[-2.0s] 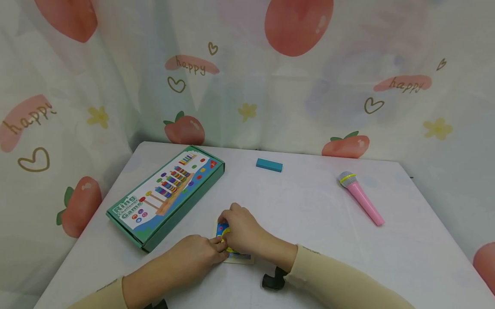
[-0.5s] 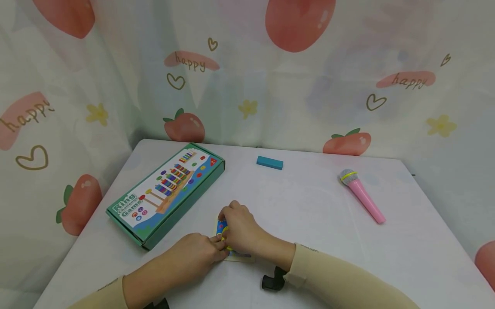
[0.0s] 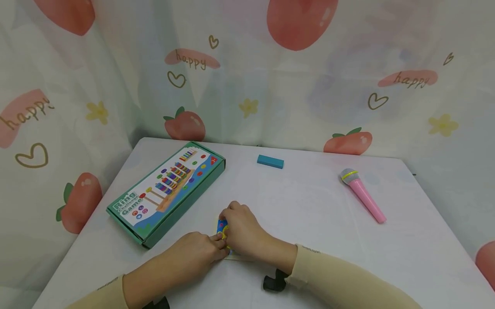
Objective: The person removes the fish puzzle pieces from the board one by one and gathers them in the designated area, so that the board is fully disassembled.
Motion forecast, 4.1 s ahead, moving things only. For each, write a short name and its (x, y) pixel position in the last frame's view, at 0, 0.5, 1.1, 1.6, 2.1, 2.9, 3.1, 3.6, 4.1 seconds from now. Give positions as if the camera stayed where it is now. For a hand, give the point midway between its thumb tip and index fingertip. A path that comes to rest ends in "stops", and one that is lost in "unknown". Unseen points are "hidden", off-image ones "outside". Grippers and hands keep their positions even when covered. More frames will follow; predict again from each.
blue corner puzzle piece with yellow tab: (222, 226) (223, 226) (223, 225) (223, 225) (223, 224) (223, 225) (223, 225) (236, 214) (269, 202)
right hand: (232, 227) (232, 227) (231, 226) (231, 226) (230, 226) (232, 219) (232, 218) (248, 208) (277, 195)

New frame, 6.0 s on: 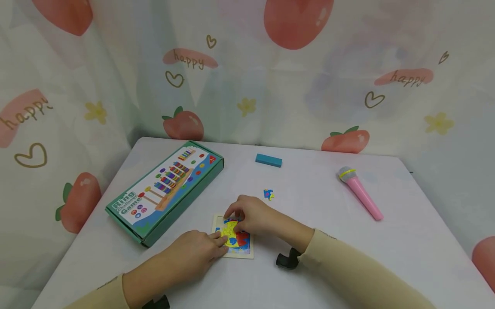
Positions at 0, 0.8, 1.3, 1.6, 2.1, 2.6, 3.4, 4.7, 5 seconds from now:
yellow, red and blue edge puzzle piece: (231, 224) (232, 224) (232, 222) (232, 223) (232, 222) (232, 219) (271, 200) (285, 194) (285, 194)
left hand: (235, 256) (235, 256) (235, 256) (234, 256) (234, 255) (234, 255) (234, 256) (241, 252) (247, 252)
right hand: (238, 224) (238, 225) (240, 221) (240, 221) (241, 217) (241, 216) (279, 194) (292, 190) (293, 190)

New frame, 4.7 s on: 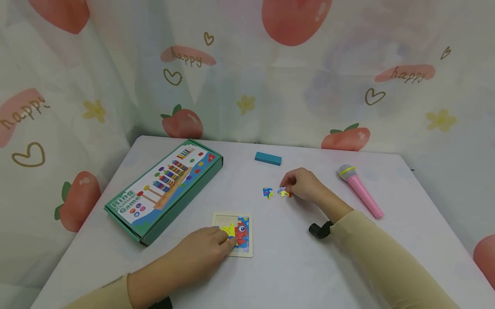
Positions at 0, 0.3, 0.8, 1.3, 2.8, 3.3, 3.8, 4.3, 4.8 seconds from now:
blue and red corner puzzle piece: (244, 221) (244, 221) (244, 221) (244, 221) (243, 222) (242, 221) (248, 216) (294, 199) (305, 194)
right hand: (292, 188) (292, 188) (291, 187) (265, 201) (248, 222) (249, 220) (257, 212) (300, 194) (311, 190)

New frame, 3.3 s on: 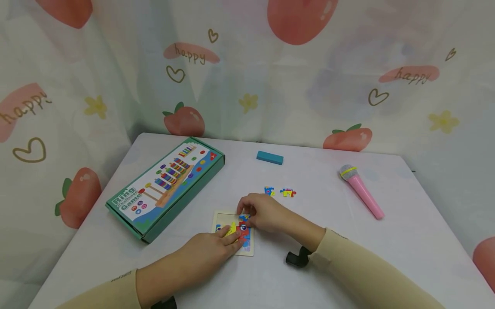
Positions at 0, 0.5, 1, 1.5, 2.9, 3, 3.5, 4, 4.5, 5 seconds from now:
blue and red corner puzzle piece: (244, 220) (251, 215) (296, 198) (307, 194) stops
left hand: (243, 251) (243, 251) (243, 251) (242, 251) (242, 256) (242, 256) (239, 263) (232, 268) stops
right hand: (250, 219) (259, 211) (301, 194) (313, 190) (255, 211) (249, 213) (236, 220) (233, 227) stops

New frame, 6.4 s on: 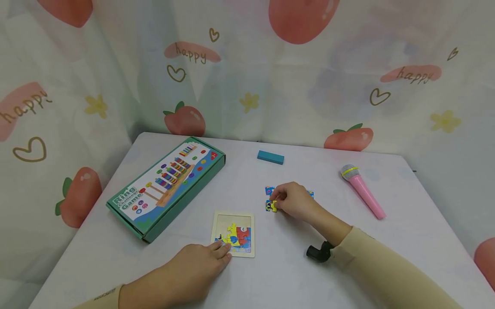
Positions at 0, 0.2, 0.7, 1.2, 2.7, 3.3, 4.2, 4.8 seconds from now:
yellow fish body puzzle piece with blue fin: (233, 234) (233, 234) (233, 234) (234, 235) (234, 234) (234, 233) (282, 212) (291, 207)
right hand: (282, 203) (282, 203) (265, 211) (241, 228) (240, 233) (241, 225) (289, 205) (298, 201)

